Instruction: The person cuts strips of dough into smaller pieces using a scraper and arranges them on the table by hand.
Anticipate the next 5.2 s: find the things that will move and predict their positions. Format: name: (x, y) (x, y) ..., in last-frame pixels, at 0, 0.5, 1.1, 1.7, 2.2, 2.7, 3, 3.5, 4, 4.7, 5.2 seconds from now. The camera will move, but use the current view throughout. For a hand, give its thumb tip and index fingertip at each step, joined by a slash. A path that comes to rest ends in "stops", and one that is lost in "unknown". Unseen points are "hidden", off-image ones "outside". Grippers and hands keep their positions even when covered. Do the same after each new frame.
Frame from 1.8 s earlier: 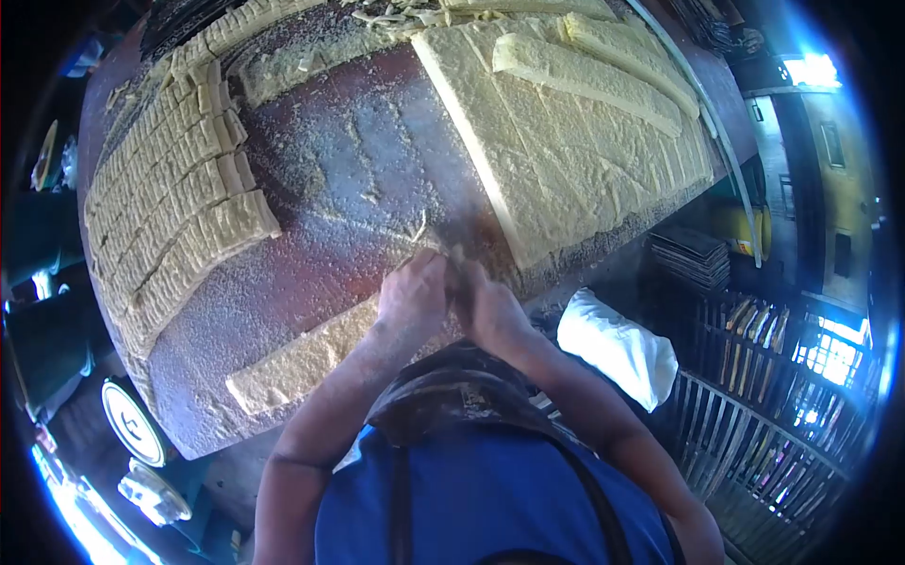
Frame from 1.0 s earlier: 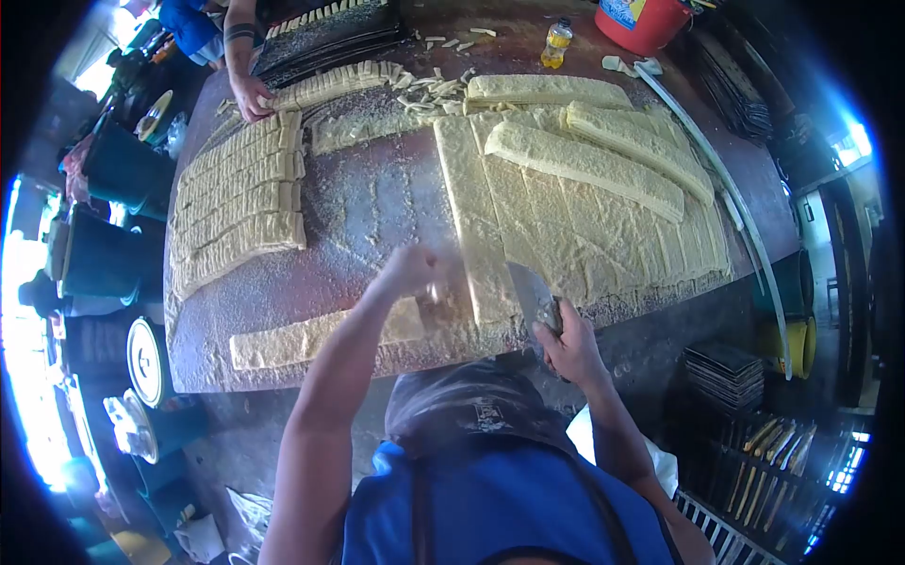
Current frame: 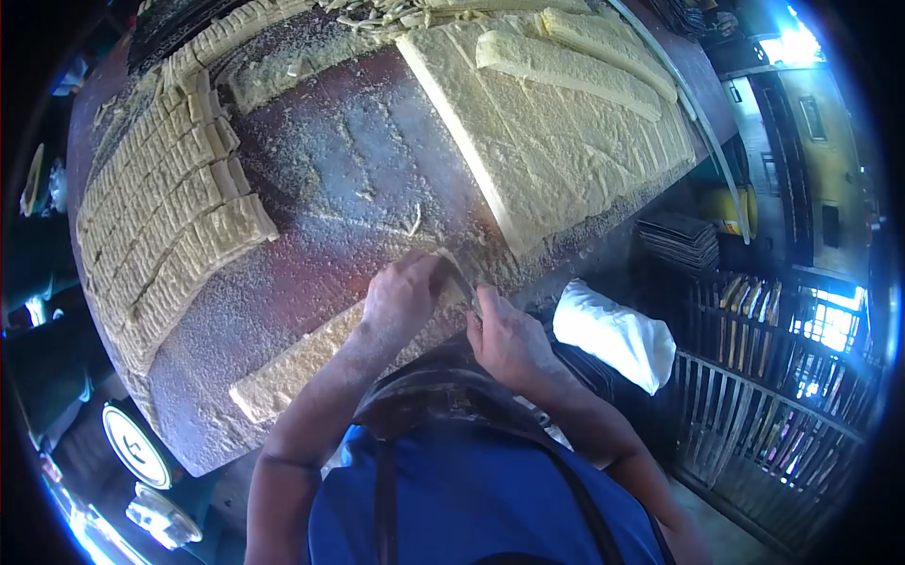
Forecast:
metal dough scraper: (461, 280) (450, 283) (443, 291) (428, 294) (447, 277) (610, 293) (531, 296) (422, 320) (410, 299) (397, 322) (390, 316)
long dough strip: (337, 343) (335, 344) (332, 344) (323, 344) (387, 336) (396, 328) (390, 329) (323, 354) (325, 349) stops
left hand: (437, 284)/(432, 275) (422, 285)/(424, 271) (412, 293)/(413, 276) (399, 303)/(401, 281) (412, 297)/(408, 283) (405, 301)/(398, 279) (405, 300)/(402, 278) (393, 306)/(393, 290) (379, 312)/(379, 290) (370, 318)/(370, 298) (362, 325)/(362, 305)
right hand: (473, 322)/(482, 298) (456, 315)/(469, 302) (451, 324)/(465, 309) (435, 326)/(450, 310) (452, 297)/(464, 277) (607, 322)/(609, 303) (535, 330)/(545, 300) (428, 352)/(442, 324) (418, 336)/(432, 321) (405, 357)/(422, 343) (394, 349)/(412, 330)

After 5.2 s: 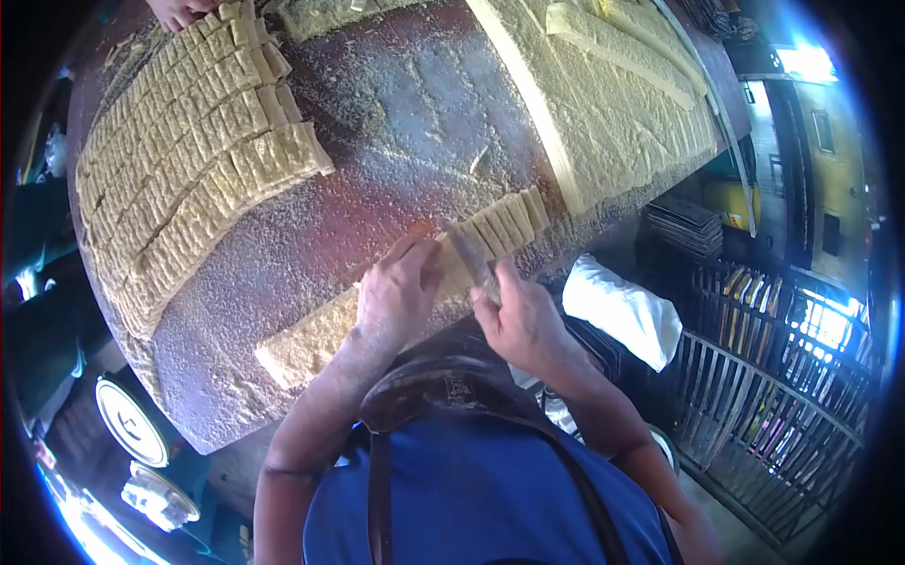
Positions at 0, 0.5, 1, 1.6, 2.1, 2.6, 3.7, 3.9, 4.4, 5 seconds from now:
metal dough scraper: (472, 260) (458, 254) (439, 268) (424, 273) (412, 280) (497, 239) (402, 290) (406, 305) (398, 294) (390, 303)
long dough strip: (393, 294) (391, 290) (387, 293) (382, 293) (383, 292) (402, 291) (386, 291) (387, 298) (378, 302) (373, 304)
left hand: (433, 271)/(435, 248) (424, 273)/(424, 250) (419, 285)/(423, 264) (408, 289)/(410, 267) (395, 292)/(398, 272) (402, 295)/(401, 272) (382, 302)/(386, 286) (373, 305)/(376, 283) (366, 312)/(367, 290) (356, 323)/(355, 300)
right hand: (476, 295)/(495, 275) (462, 284)/(479, 267) (442, 285)/(459, 268) (436, 294)/(449, 274) (419, 302)/(437, 283) (507, 275)/(514, 253) (418, 322)/(424, 305) (415, 339)/(431, 324) (403, 329)/(420, 315) (395, 341)/(412, 321)

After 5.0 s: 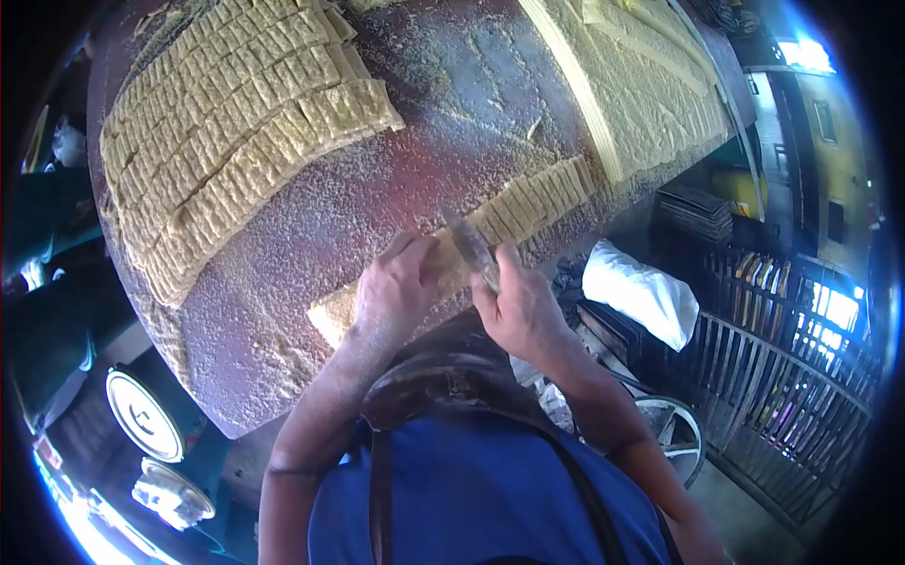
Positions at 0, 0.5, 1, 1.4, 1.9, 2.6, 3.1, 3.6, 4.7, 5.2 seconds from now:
metal dough scraper: (471, 247) (447, 242) (432, 258) (443, 284) (432, 294) (412, 262) (410, 291) (405, 319) (380, 317) (372, 301)
long dough strip: (450, 251) (449, 245) (450, 244) (447, 251) (443, 258) (450, 251) (442, 257) (433, 264) (418, 274) (411, 275)
left hand: (432, 270)/(432, 247) (426, 270)/(429, 246) (417, 277)/(420, 256) (410, 282)/(410, 263) (400, 288)/(399, 263) (391, 296)/(393, 270) (386, 296)/(387, 273) (373, 305)/(376, 278) (351, 319)/(351, 291) (343, 317)/(345, 291)
right hand: (477, 285)/(492, 265) (458, 274)/(470, 254) (438, 278)/(450, 257) (450, 318)/(462, 294) (437, 326)/(456, 305) (421, 305)/(432, 265) (414, 325)/(425, 296) (411, 356)/(427, 327) (385, 353)/(404, 331) (373, 340)/(393, 325)

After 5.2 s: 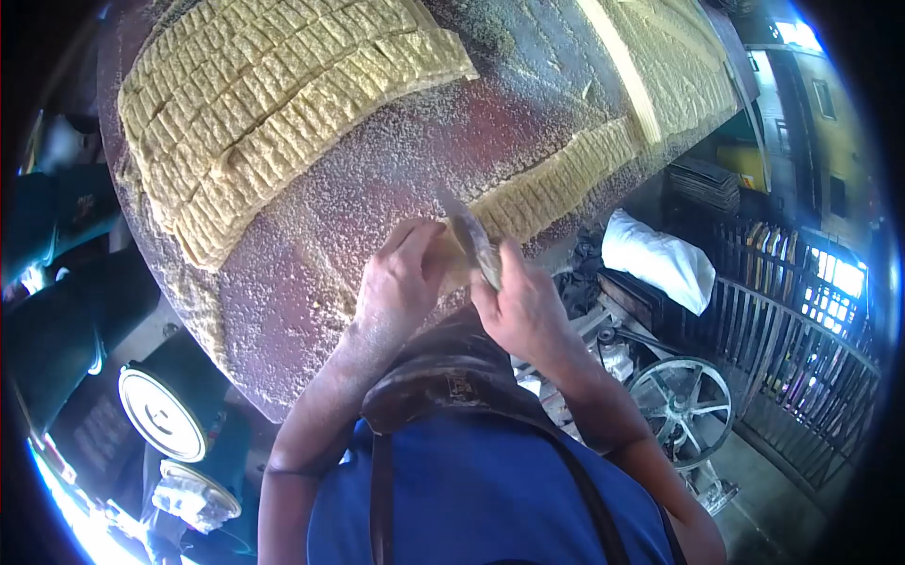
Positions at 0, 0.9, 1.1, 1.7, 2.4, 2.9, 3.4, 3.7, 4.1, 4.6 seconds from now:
metal dough scraper: (470, 237) (455, 277) (454, 275) (446, 284) (432, 288) (418, 261) (390, 232) (495, 258) (609, 245) (610, 261)
small dough end piece: hidden hidden hidden hidden hidden (392, 262) (381, 272) (386, 283) (384, 296) (389, 271)
left hand: (434, 258)/(437, 230) (417, 270)/(419, 242) (416, 266)/(417, 240) (406, 274)/(410, 247) (398, 276)/(398, 255) (391, 272)/(388, 254) (385, 267)/(383, 260) (375, 282)/(378, 259) (384, 300)/(376, 284) (392, 271)/(380, 249)
right hand: (473, 278)/(493, 261) (457, 315)/(479, 292) (449, 313)/(469, 291) (445, 322)/(467, 301) (430, 325)/(451, 304) (421, 300)/(447, 276) (393, 270)/(414, 242) (500, 264)/(506, 246) (610, 251)/(614, 243) (608, 269)/(612, 258)

